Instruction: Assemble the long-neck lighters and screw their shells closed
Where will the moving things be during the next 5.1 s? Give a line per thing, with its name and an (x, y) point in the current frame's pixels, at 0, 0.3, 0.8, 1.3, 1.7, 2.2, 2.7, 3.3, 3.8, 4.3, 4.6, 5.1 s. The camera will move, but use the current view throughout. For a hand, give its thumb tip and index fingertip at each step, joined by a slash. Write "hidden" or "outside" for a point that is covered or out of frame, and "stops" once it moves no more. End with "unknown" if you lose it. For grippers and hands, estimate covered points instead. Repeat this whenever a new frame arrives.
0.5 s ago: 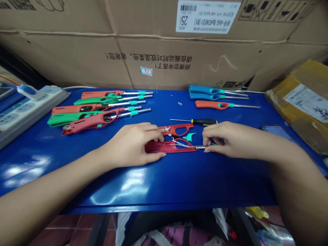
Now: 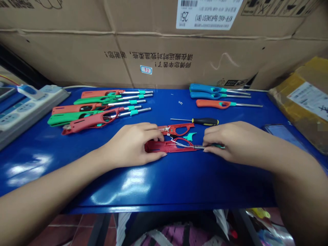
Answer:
metal lighter neck tube with wires: (204, 147) (202, 146) (201, 145) (200, 145) (198, 145) (190, 145) (183, 146) (185, 148) (186, 147) (234, 141) (222, 142) (203, 145)
left hand: (164, 153)/(161, 143) (163, 152)/(161, 144) (164, 152)/(162, 143) (164, 152)/(163, 143) (164, 152)/(163, 143) (164, 151)/(166, 142) (164, 151)/(173, 133) (167, 146)/(171, 146) (167, 148)/(165, 148) (169, 146)/(167, 147) (169, 146)/(167, 146) (167, 148)/(168, 147)
right hand: (209, 147)/(212, 151) (209, 145)/(215, 152) (211, 143)/(215, 152) (202, 147)/(204, 151) (203, 145)/(208, 153) (187, 145)/(187, 148) (189, 147)/(192, 150) (190, 151)/(192, 153) (188, 150)/(194, 153) (182, 150)/(183, 154) (184, 148)/(184, 152) (199, 136)/(194, 134)

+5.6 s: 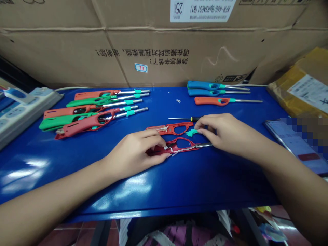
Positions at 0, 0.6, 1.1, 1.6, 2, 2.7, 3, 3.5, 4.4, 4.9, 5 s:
teal plastic trigger: (192, 133) (193, 132) (192, 129) (191, 133) (182, 142) (181, 146) stops
right hand: (201, 129)/(197, 132) (196, 136)/(195, 130) (196, 127)/(198, 129) (200, 134)/(200, 137) (195, 143)/(195, 147) (194, 149)/(194, 153) (193, 150)/(196, 156) (193, 152)/(195, 158) (192, 151)/(195, 157) (193, 153)/(198, 158) (193, 153)/(199, 158)

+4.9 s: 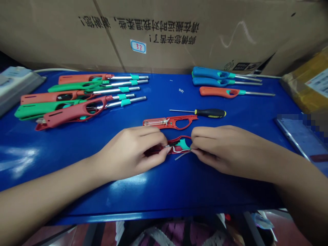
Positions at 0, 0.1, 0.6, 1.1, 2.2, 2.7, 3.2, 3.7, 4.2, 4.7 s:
left hand: (167, 149)/(166, 152) (167, 149)/(166, 152) (168, 149)/(167, 150) (167, 147)/(169, 145) (170, 152)/(174, 147) (170, 157)/(168, 149) (168, 159)/(169, 151) (169, 154)/(177, 143) (167, 154)/(173, 145) (166, 152)/(181, 146)
right hand: (196, 151)/(202, 157) (197, 151)/(203, 157) (197, 151)/(201, 159) (196, 150)/(195, 154) (195, 150)/(196, 157) (198, 149)/(199, 159) (190, 145)/(192, 153) (186, 144)/(190, 150) (188, 140)/(196, 144) (200, 147)/(198, 148)

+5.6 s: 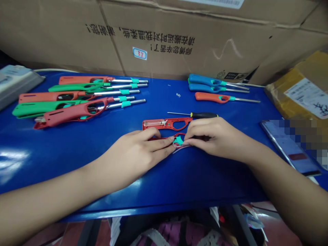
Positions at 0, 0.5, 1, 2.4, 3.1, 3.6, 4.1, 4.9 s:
red lighter shell base half: (173, 142) (170, 145) (168, 145) (169, 148) stops
metal lighter neck tube with wires: hidden (204, 142) (240, 137) hidden hidden hidden hidden hidden
clear lighter fuel tank: (155, 124) (155, 123) (155, 123) (164, 135) stops
left hand: (163, 154)/(178, 147) (160, 129)/(164, 123) (159, 124)/(158, 122) (167, 139)/(174, 132) stops
right hand: (186, 142)/(189, 146) (189, 148)/(186, 145) (182, 150)/(182, 150) (181, 139)/(184, 138) stops

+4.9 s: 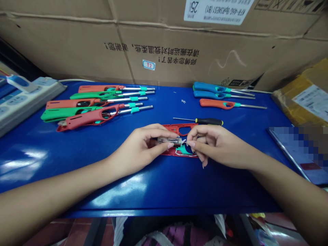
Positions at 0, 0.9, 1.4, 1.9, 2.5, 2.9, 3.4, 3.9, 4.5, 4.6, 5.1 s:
clear lighter fuel tank: (170, 140) (169, 140) (169, 140) (169, 138) (169, 138) (160, 145) (160, 147) (160, 148) (160, 148) (160, 148) (162, 149)
left hand: (173, 145)/(181, 138) (175, 144)/(179, 137) (173, 144)/(178, 137) (173, 141)/(178, 135) (174, 141)/(178, 135) (162, 149)/(170, 146) (163, 151)/(169, 150) stops
right hand: (187, 145)/(190, 145) (179, 146)/(187, 145) (181, 144)/(184, 147) (182, 143)/(186, 145) (183, 141)/(182, 146) (187, 157)/(178, 143) (189, 151)/(178, 146) (188, 152)/(177, 144) (186, 155)/(186, 155) (187, 154)/(186, 153) (188, 152)/(185, 152)

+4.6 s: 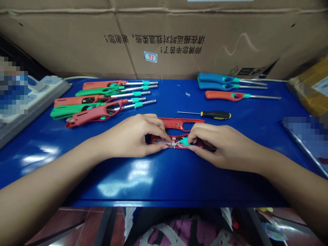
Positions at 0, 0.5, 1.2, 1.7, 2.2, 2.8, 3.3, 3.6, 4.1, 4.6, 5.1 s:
red lighter shell base half: (178, 143) (177, 143) (180, 142) (181, 143) (179, 142) (180, 139) (182, 138) (182, 138) (182, 138) (183, 142) (182, 143)
red lighter shell cover half: (177, 124) (177, 124) (177, 124) (177, 124) (177, 124) (177, 124) (179, 122) (180, 119) (182, 127) (183, 136) (182, 136)
metal lighter neck tube with wires: hidden hidden hidden (208, 147) (208, 146) (209, 142) (215, 143) (215, 143) (215, 143) hidden hidden
teal plastic trigger: (184, 141) (184, 141) (184, 141) (184, 141) (184, 141) (184, 141) (184, 141) (184, 141) (184, 141) (190, 135) (189, 135)
left hand: (167, 145)/(175, 144) (168, 145)/(173, 144) (171, 153)/(182, 147) (166, 143)/(172, 142) (167, 147)/(167, 145) (159, 142)/(159, 140) (163, 136)/(166, 128) (163, 126)/(170, 116) (166, 134)/(171, 121) (165, 141)/(170, 132) (164, 142)/(168, 133)
right hand: (192, 148)/(191, 147) (193, 145)/(191, 146) (197, 146)/(193, 148) (207, 143)/(203, 143) (210, 147)/(212, 148) (206, 145)/(216, 145) (204, 126)/(194, 123) (199, 125)/(200, 126) (200, 125)/(196, 111) (195, 144)/(189, 133) (192, 147)/(189, 134)

